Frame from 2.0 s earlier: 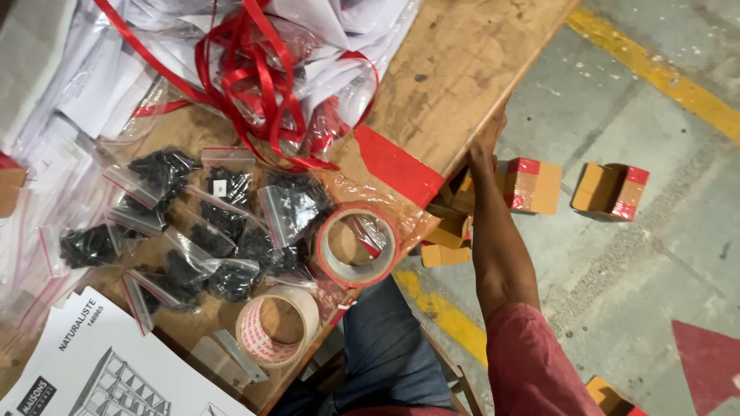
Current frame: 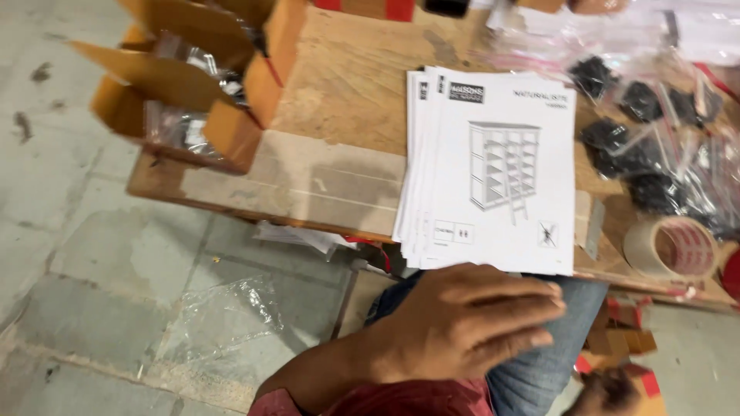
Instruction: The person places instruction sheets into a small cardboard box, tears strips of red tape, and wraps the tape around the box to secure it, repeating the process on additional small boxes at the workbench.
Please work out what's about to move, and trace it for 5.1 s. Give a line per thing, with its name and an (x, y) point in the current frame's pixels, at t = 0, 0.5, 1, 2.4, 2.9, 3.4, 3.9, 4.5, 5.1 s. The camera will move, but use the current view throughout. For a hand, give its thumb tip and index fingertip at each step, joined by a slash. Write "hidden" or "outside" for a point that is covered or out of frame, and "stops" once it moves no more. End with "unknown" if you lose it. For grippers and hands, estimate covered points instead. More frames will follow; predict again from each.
small cardboard box with red tape: (622, 391) hidden hidden (483, 73) (420, 111) (382, 137) (371, 121) (368, 110) (380, 117)
clear zip bag labelled Spare Part: hidden hidden hidden (478, 92) (392, 120) (354, 140) (371, 165) (545, 292) (462, 241)
left hand: (548, 347)/(554, 318) (318, 146)/(309, 124) (330, 132)/(323, 114) (509, 130)/(431, 80) (366, 88)/(366, 76) (319, 131)/(340, 121) (305, 126)/(344, 117) (304, 119)/(344, 112) (311, 118)/(339, 112)

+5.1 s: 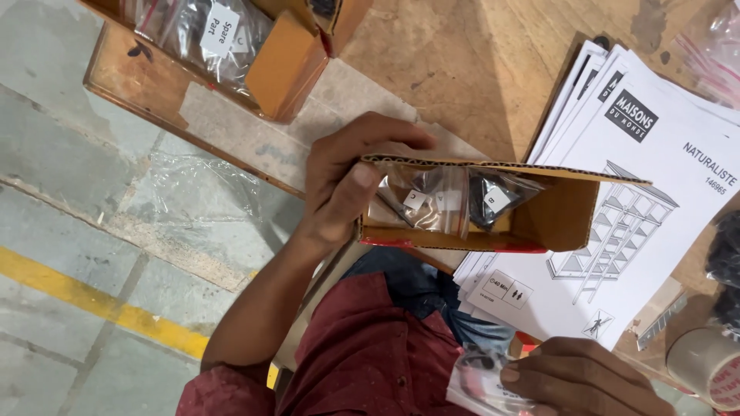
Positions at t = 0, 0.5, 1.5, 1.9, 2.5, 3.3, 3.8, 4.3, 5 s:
clear zip bag labelled Spare Part: (488, 384) (494, 396) (508, 382) (511, 384) (518, 384) (518, 373) (517, 375) (528, 365) (560, 337)
clear hardware zip bag labelled A: (441, 200) (439, 203) (426, 208) (419, 194) (451, 194) (437, 210) (435, 224) stops
left hand: (366, 170)/(412, 139) (451, 278)/(462, 261) (387, 255)/(404, 235) (467, 268)/(473, 217) (436, 240)/(464, 215) (445, 258)/(470, 240) (440, 319)/(460, 285) (466, 349)/(477, 316) (507, 350)/(513, 314)
right hand: (522, 399)/(519, 370) (519, 393)/(519, 378) (533, 402)/(520, 374) (541, 405)/(529, 375) (542, 408)/(536, 377) (544, 406)/(540, 372) (563, 395)/(553, 365) unknown

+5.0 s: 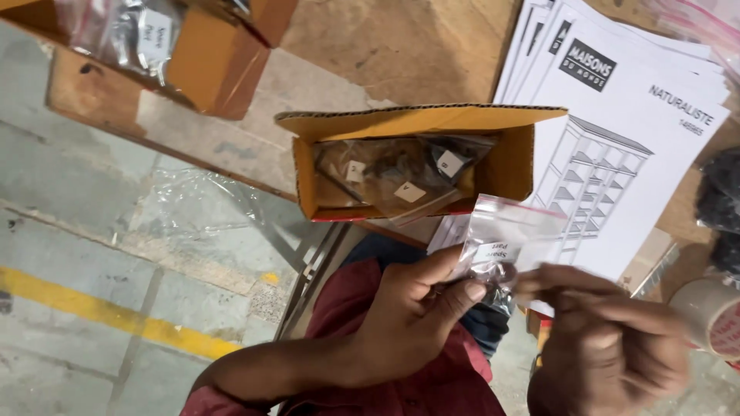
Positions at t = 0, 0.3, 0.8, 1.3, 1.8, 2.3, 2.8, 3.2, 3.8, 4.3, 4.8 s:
small cardboard box with red tape: (416, 165) (416, 165) (416, 165) (410, 166) (398, 169) (445, 228) stops
clear zip bag labelled Spare Part: (503, 252) (473, 260) (368, 231) (345, 197) (361, 172) (391, 218) stops
Naturaliste instruction booklet: (595, 168) (595, 168) (595, 168) (595, 168) (595, 168) (584, 209) (591, 207) (631, 288) (660, 322) outside (597, 336)
left hand: (481, 291)/(488, 259) (459, 290)/(466, 240) (341, 277)/(303, 239) (344, 218)/(307, 176) (343, 205)/(316, 177) (520, 291)/(520, 233) (527, 293)/(525, 238) (578, 295)/(592, 258) (613, 334)/(624, 313) outside/(607, 410) (526, 356)/(537, 347)
right hand: (591, 323)/(585, 308) (507, 289)/(551, 252) (482, 219)/(460, 195) (377, 236)/(375, 178) (374, 208)/(365, 176) (699, 154)/outside (729, 147)/outside outside outside outside (617, 396)/(653, 372)

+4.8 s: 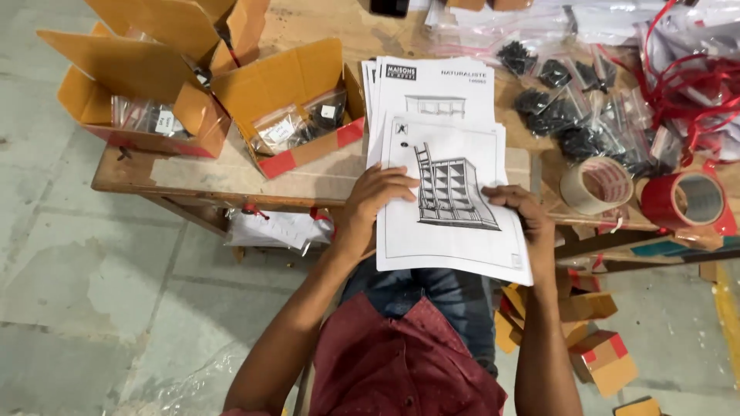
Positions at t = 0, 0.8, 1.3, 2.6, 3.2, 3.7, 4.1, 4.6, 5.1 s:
Naturaliste instruction booklet: (451, 196) (458, 167) (456, 167) (451, 154) (458, 163) (460, 164) (458, 153) (449, 166) (464, 160)
left hand: (412, 210)/(409, 196) (418, 162)/(400, 133) (411, 159)/(408, 150) (408, 162)/(407, 149) (438, 174)/(474, 168) (429, 170)/(468, 159) (435, 190)/(457, 164) (399, 198)/(409, 169) (437, 203)/(437, 182)
right hand: (488, 225)/(491, 200) (510, 166)/(515, 189) (512, 161)/(519, 180) (510, 156)/(514, 171) (497, 167)/(525, 137) (535, 193)/(557, 153) (473, 210)/(461, 172) (518, 217)/(497, 179) (511, 193)/(505, 177)

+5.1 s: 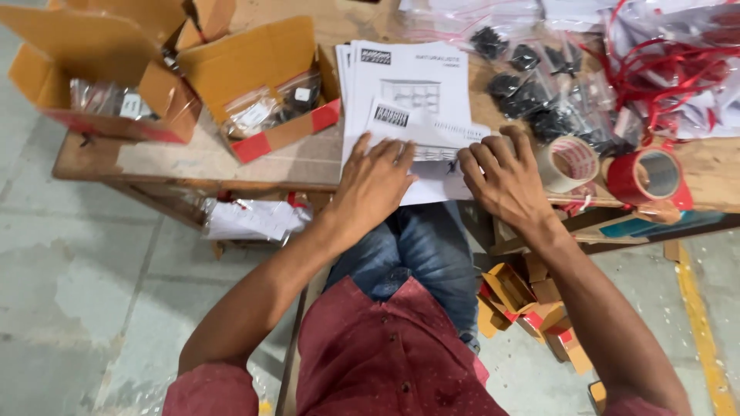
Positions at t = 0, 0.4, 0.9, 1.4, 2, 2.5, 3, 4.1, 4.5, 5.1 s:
Naturaliste instruction booklet: (428, 136) (470, 168) (469, 280) (457, 218) (455, 247) (448, 270) (441, 281) (448, 244) (426, 204) (390, 209)
left hand: (403, 178)/(402, 158) (408, 190)/(419, 196) (403, 254)/(421, 257) (397, 233)/(414, 218) (432, 256)/(439, 232) (420, 257)/(423, 241) (415, 258)/(423, 262) (432, 237)/(423, 240) (394, 203)/(385, 202) (359, 191)/(339, 180)
right hand: (474, 167)/(466, 150) (499, 194)/(506, 160) (486, 248)/(482, 240) (467, 257)/(477, 230) (458, 224)/(479, 219) (456, 241)/(462, 237) (473, 235)/(483, 247) (491, 237)/(474, 208) (465, 190)/(452, 181) (435, 215)/(424, 215)

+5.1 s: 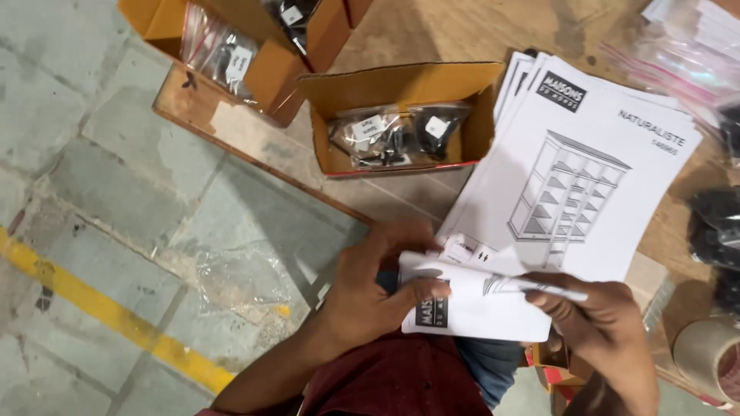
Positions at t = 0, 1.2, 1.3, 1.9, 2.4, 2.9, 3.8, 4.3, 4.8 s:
small cardboard box with red tape: (405, 119) (405, 119) (405, 119) (405, 119) (383, 112) (393, 105) (379, 106) (388, 114) (592, 186)
Naturaliste instruction booklet: (480, 298) (438, 277) (425, 260) (426, 145) (402, 135) (399, 130) (394, 136) (391, 138) (544, 199)
left hand: (450, 289)/(434, 251) (390, 251)/(392, 258) (380, 242)/(380, 252) (307, 206)/(310, 163) (362, 162)/(345, 131) (391, 170)/(381, 142) (407, 167)/(381, 158) (380, 182)/(372, 159) (489, 216)/(502, 214)
right hand: (533, 307)/(519, 291) (515, 282)/(495, 260) (510, 302)/(494, 257) (485, 153)/(490, 140) (436, 140)/(446, 128) (450, 152)/(470, 108) (436, 150)/(439, 102) (423, 171)/(434, 122) (590, 264)/(595, 214)

